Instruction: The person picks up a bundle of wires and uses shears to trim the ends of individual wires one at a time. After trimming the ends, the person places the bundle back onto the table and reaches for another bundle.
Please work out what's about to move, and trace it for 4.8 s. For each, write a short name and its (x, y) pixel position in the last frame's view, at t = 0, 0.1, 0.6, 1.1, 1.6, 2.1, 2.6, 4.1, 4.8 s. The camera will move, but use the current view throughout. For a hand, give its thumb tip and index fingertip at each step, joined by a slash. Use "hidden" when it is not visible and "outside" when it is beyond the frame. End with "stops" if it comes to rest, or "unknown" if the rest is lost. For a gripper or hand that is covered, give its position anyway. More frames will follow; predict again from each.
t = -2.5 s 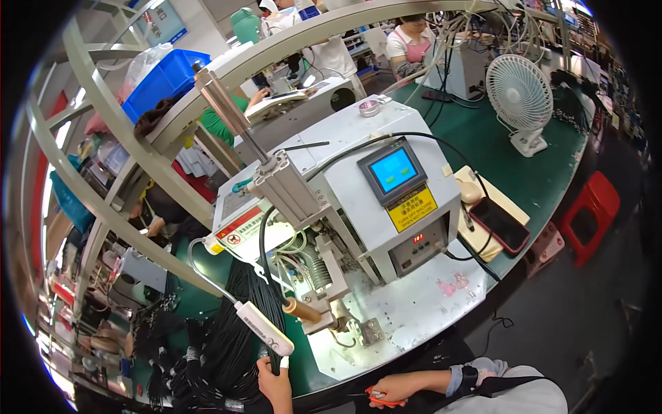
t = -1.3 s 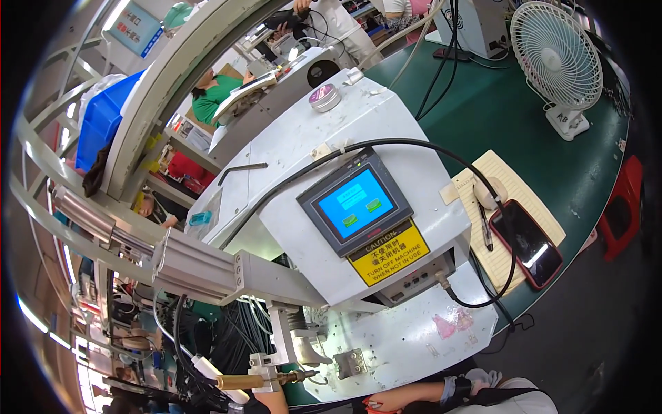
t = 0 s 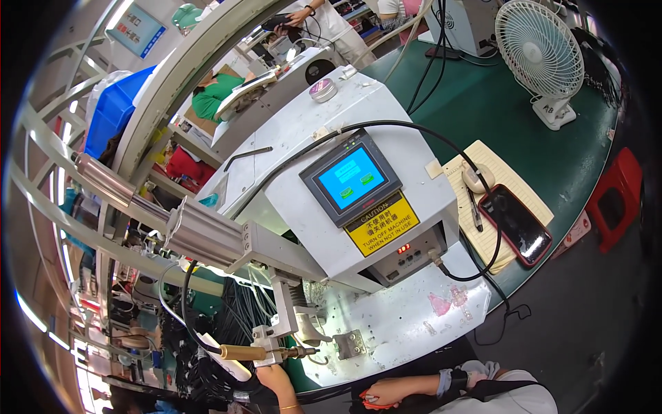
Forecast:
red-handled shears: (369, 401) (369, 398) (370, 399) (360, 403) (319, 403) (281, 388) (273, 376) stops
bundle of black wires: (251, 331) (251, 330) (245, 328) (210, 326) (208, 332) (215, 333) (216, 328) (206, 329) (170, 347)
left hand: (269, 355)/(261, 352) (270, 354)/(261, 352) (259, 355)/(254, 352) (213, 362)/(219, 359) (215, 354)/(219, 347) (225, 350)/(229, 342) (226, 350)/(230, 342) (212, 348)/(215, 341) (177, 376)/(178, 365)
right hand: (368, 406)/(377, 406) (368, 406)/(372, 407) (367, 405)/(381, 405) (359, 410)/(372, 409) outside/(327, 413) (283, 394)/(273, 386) (278, 386)/(266, 374) (280, 383)/(272, 373) (281, 383)/(273, 373)

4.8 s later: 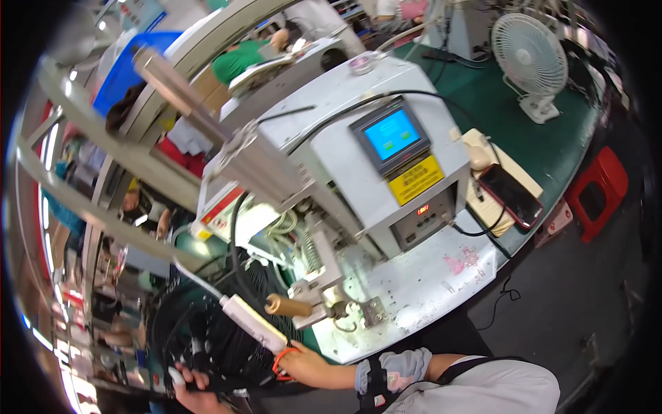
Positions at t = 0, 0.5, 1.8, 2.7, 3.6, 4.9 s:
red-handled shears: (279, 366) (287, 362) (271, 412) (299, 396) (307, 389) (328, 378)
bundle of black wires: (165, 331) (193, 384) (223, 400) (274, 386) (278, 370) (267, 388)
left hand: (174, 365)/(175, 353) (121, 370)/(118, 356) outside/(225, 401) outside/(278, 393) (311, 395)/(295, 371) (288, 386)/(287, 373)
right hand: (287, 369)/(277, 359) (295, 361)/(282, 352) outside (311, 413)/(314, 407) (311, 406)/(323, 398) (329, 383)/(327, 377)

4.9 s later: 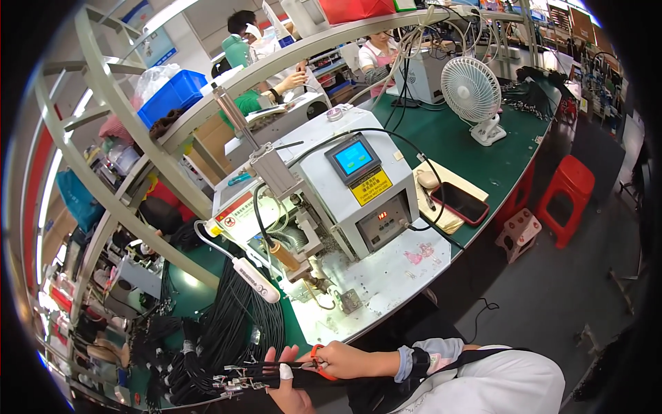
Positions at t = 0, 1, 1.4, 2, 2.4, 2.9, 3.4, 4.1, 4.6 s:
red-handled shears: (316, 364) (326, 370) (383, 330) (390, 373) (368, 365) (380, 335) (386, 336) (381, 339) (369, 348)
bundle of black wires: (259, 373) (266, 372) (295, 378) (299, 393) (310, 375) (329, 369) (311, 376) (310, 377) (315, 367)
left hand: (278, 366)/(278, 358) (237, 363)/(237, 358) (326, 367)/(330, 364) (375, 362)/(375, 354) (366, 352)/(370, 345) (371, 350)/(374, 344) (375, 353)/(380, 350) (362, 353)/(364, 348) (350, 351)/(349, 351)
right hand: (316, 369)/(314, 365) (331, 376)/(330, 373) (372, 356)/(346, 345) (384, 376)/(357, 371) (368, 361)/(342, 351) (366, 344)/(359, 340) (371, 350)/(362, 340) (366, 343)/(376, 354) (357, 350)/(352, 344)

